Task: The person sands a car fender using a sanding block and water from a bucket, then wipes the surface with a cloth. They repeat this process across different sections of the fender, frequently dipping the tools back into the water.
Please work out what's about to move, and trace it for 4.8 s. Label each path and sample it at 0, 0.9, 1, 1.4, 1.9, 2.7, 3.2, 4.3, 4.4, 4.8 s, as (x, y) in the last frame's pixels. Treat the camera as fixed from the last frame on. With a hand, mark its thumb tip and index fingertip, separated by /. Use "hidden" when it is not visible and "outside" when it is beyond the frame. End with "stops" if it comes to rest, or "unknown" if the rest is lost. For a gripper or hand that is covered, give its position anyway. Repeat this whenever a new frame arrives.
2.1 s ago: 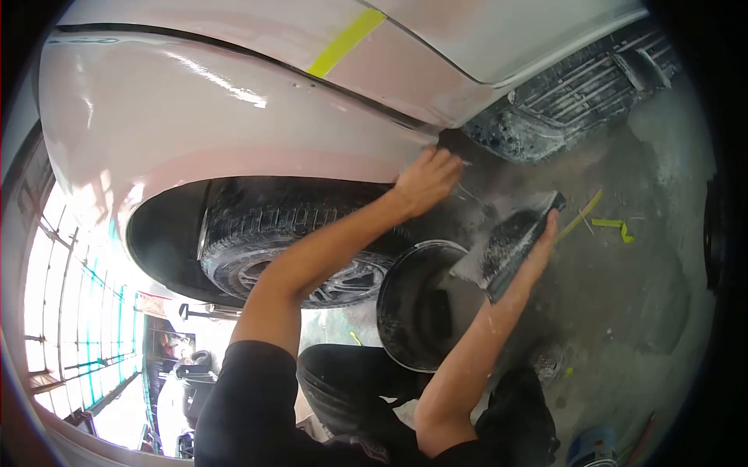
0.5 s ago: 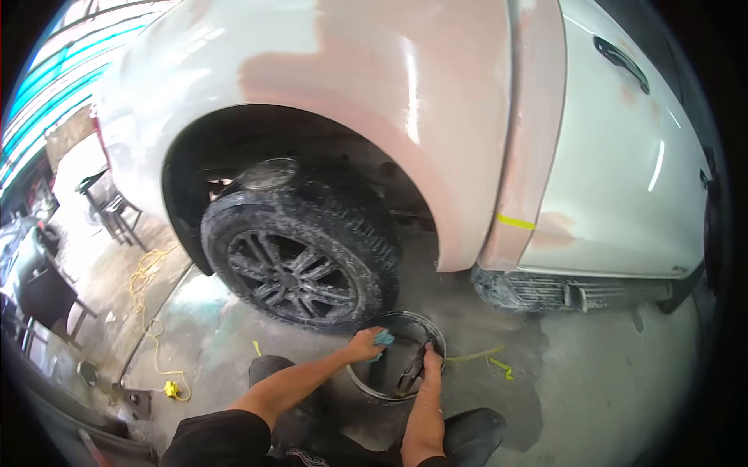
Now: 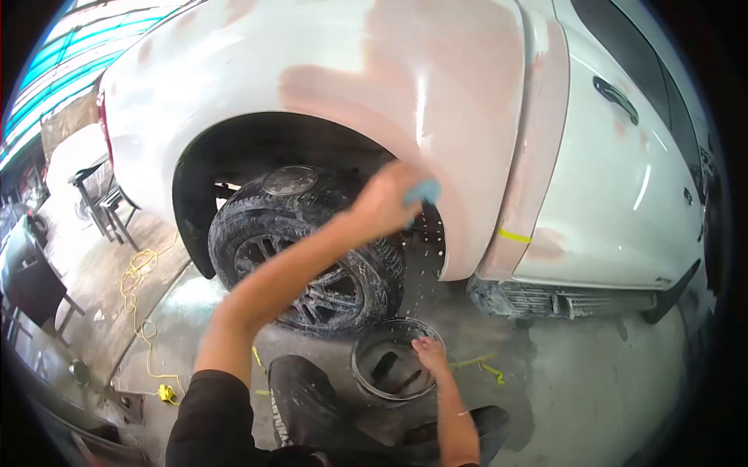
blue cloth: (423, 193) (480, 128) (484, 151) (476, 230) (454, 270) (307, 85) (346, 271) (377, 362) (376, 362) (379, 367)
left hand: (415, 199)/(428, 177) (477, 137)/(492, 122) (486, 165)/(504, 158) (480, 250)/(495, 242) (453, 288)/(466, 282) (312, 98)/(313, 78) (345, 271)/(340, 272) (395, 380)/(398, 376) (394, 382)/(398, 374) (397, 386)/(406, 375)
right hand: (414, 341)/(418, 339) (419, 329)/(427, 313) (419, 327)/(428, 311) (431, 330)/(442, 312) (439, 330)/(450, 313) (433, 331)/(441, 314) (434, 331)/(444, 315) (429, 347)/(437, 332) (426, 346)/(433, 331) (411, 343)/(416, 326)

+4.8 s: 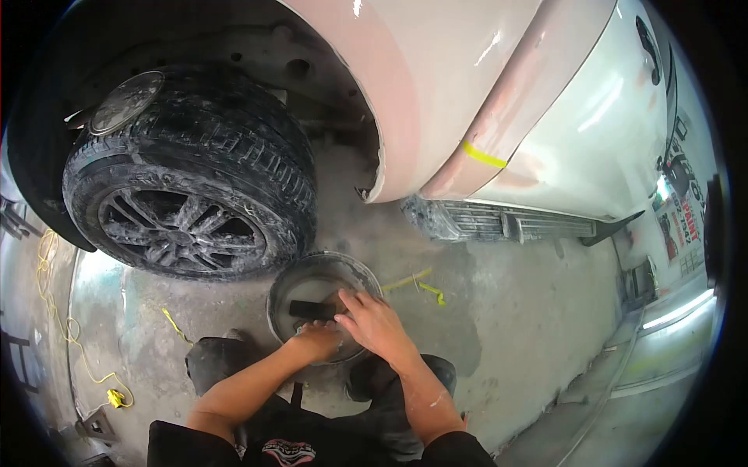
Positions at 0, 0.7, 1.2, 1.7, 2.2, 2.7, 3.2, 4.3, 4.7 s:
left hand: (331, 354)/(339, 335) (331, 356)/(338, 336) (331, 357)/(337, 337) (330, 357)/(338, 336) (331, 353)/(338, 337) (327, 347)/(332, 337) (326, 357)/(333, 342) (312, 350)/(311, 342) (301, 354)/(297, 351)
right hand: (340, 317)/(343, 290) (340, 319)/(346, 292) (340, 319)/(343, 292) (344, 318)/(347, 291) (347, 316)/(351, 289) (344, 316)/(348, 288) (352, 319)/(358, 290) (412, 272)/(422, 270) (422, 272)/(433, 264)

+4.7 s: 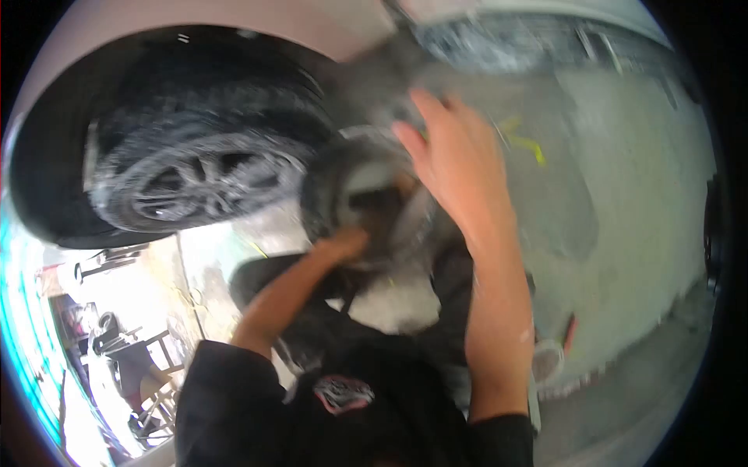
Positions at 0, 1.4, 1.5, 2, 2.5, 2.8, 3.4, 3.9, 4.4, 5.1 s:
blue cloth: hidden hidden hidden hidden hidden (366, 217) (309, 184) (283, 214) (282, 194) (281, 166)
left hand: (360, 255)/(357, 252) (365, 247)/(368, 241) (366, 249)/(372, 242) (366, 249)/(373, 240) (364, 255)/(362, 240) (369, 201)/(369, 192) (301, 172)/(322, 161) (309, 236)/(313, 223) (329, 192)/(323, 179) (305, 186)/(307, 180)
right hand: (406, 129)/(425, 109) (413, 122)/(431, 95) (418, 124)/(436, 98) (395, 124)/(412, 96) (388, 125)/(402, 97) (365, 176)/(377, 153) (322, 202)/(309, 182) (307, 209)/(252, 208) (325, 182)/(326, 174) (310, 203)/(263, 185)

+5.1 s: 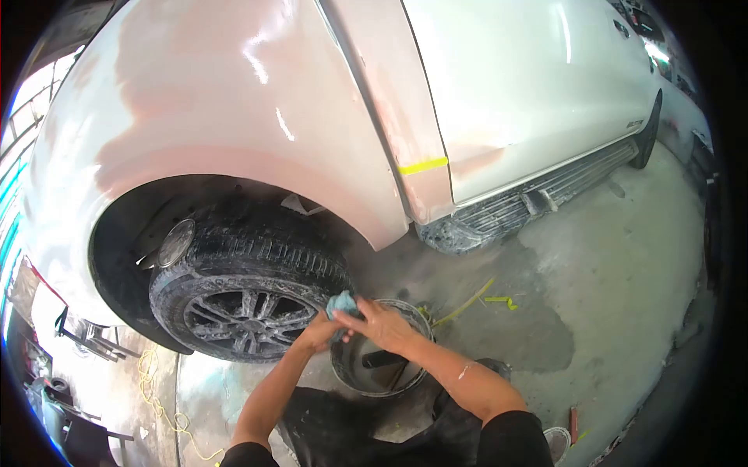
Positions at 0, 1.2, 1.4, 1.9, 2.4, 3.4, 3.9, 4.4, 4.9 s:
blue cloth: (342, 307) (354, 334) (353, 333) (353, 332) (443, 331) (353, 373) (85, 176) (247, 11) (103, 187)
left hand: (352, 324)/(353, 321) (353, 334)/(357, 314) (352, 332)/(352, 312) (340, 344)/(343, 335) (372, 339)/(379, 333) (327, 365)/(348, 357) (102, 170)/(92, 158) (274, 40)/(256, 21) (91, 151)/(83, 145)
right hand: (359, 330)/(338, 311) (348, 347)/(351, 338) (348, 346)/(357, 335) (363, 308)/(360, 303) (379, 327)/(361, 317) (332, 428)/(308, 410) (372, 360)/(366, 337) (357, 350)/(359, 324) (383, 345)/(389, 329)

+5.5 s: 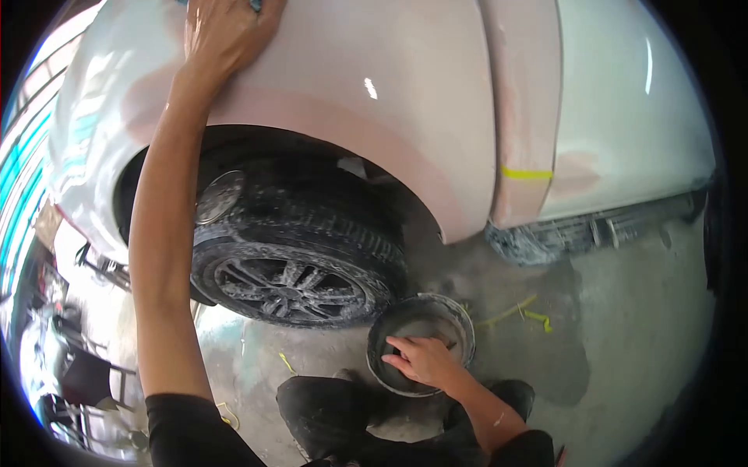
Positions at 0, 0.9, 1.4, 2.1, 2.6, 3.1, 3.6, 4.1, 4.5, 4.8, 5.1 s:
blue cloth: (248, 5) (468, 221) (446, 249) (280, 99) (114, 147) (276, 50) (476, 163) (481, 234) (483, 239) (492, 229) (533, 230)
left hand: outside (452, 235)/(462, 219) (442, 257)/(454, 245) (273, 126)/(259, 90) (114, 111)/(104, 112) (324, 15)/outside (454, 185)/(471, 162) (466, 242)/(481, 230) (475, 235)/(484, 223) (482, 233)/(499, 221) (510, 233)/(546, 221)
right hand: (386, 359)/(390, 341) (383, 385)/(392, 365) (420, 372)/(432, 354) (408, 359)/(418, 342) (418, 376)/(429, 363) (402, 370)/(413, 359) (383, 363)/(393, 345) (417, 369)/(418, 346) (433, 359)/(438, 345) (430, 365)/(435, 347) (443, 367)/(445, 346)

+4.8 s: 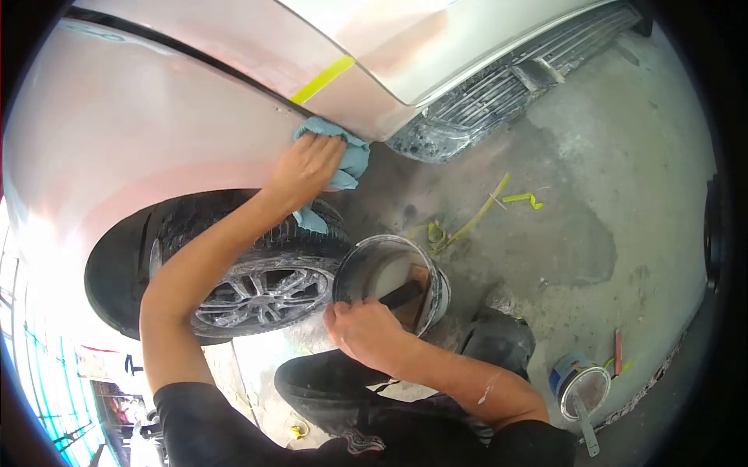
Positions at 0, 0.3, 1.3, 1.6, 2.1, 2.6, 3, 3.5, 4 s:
blue cloth: (339, 158) (356, 136) (257, 90) (204, 56) (410, 128) (354, 177) (229, 144) (319, 146) (372, 161)
left hand: (332, 168)/(342, 144) (335, 157)/(359, 117) (235, 64)/(232, 12) (140, 32)/outside (387, 146)/(409, 124) (343, 179)/(360, 157) (201, 165)/(215, 111) (313, 173)/(322, 134) (361, 189)/(369, 169)
right hand: (339, 332)/(338, 311) (349, 331)/(342, 308) (345, 323)/(339, 301) (348, 329)/(345, 311) (361, 322)/(360, 310) (361, 319)/(358, 301) (346, 323)/(345, 306) (353, 327)/(351, 311) (366, 315)/(363, 299)

